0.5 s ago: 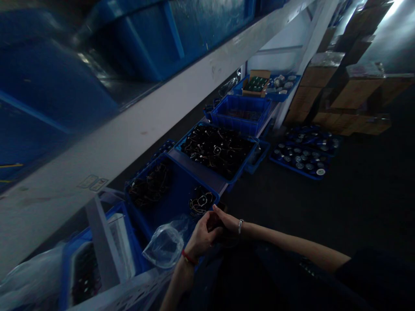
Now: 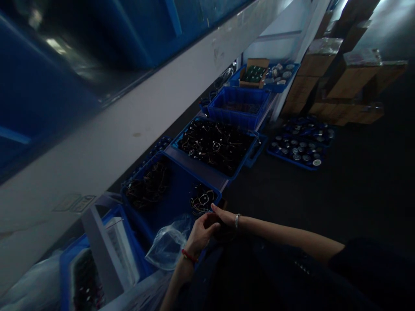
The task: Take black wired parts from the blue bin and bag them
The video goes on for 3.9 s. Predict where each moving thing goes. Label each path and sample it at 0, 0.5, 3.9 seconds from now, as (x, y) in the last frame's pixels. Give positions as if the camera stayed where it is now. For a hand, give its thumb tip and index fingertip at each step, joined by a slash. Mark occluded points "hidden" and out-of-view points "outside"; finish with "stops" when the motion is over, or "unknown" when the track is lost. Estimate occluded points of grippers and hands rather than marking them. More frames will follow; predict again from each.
bunch of black wired parts: (213, 221) (217, 202) (209, 213)
left hand: (222, 224)/(221, 215) (197, 193)/(195, 191) unknown

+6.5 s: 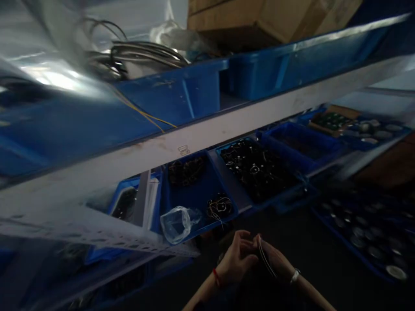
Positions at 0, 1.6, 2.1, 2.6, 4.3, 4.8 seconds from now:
bunch of black wired parts: hidden hidden hidden (246, 248) hidden (232, 205)

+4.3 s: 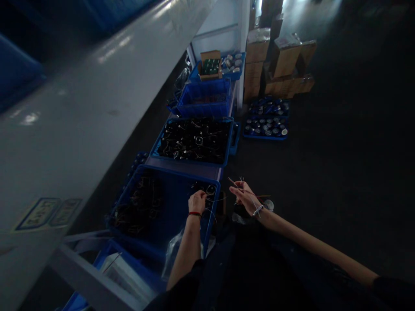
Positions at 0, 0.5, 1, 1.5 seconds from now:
bunch of black wired parts: hidden (214, 187) (240, 192) (223, 186)
left hand: (207, 195)/(207, 195) (209, 182)/(211, 184) (207, 193)/(204, 194) (205, 187)/(209, 186)

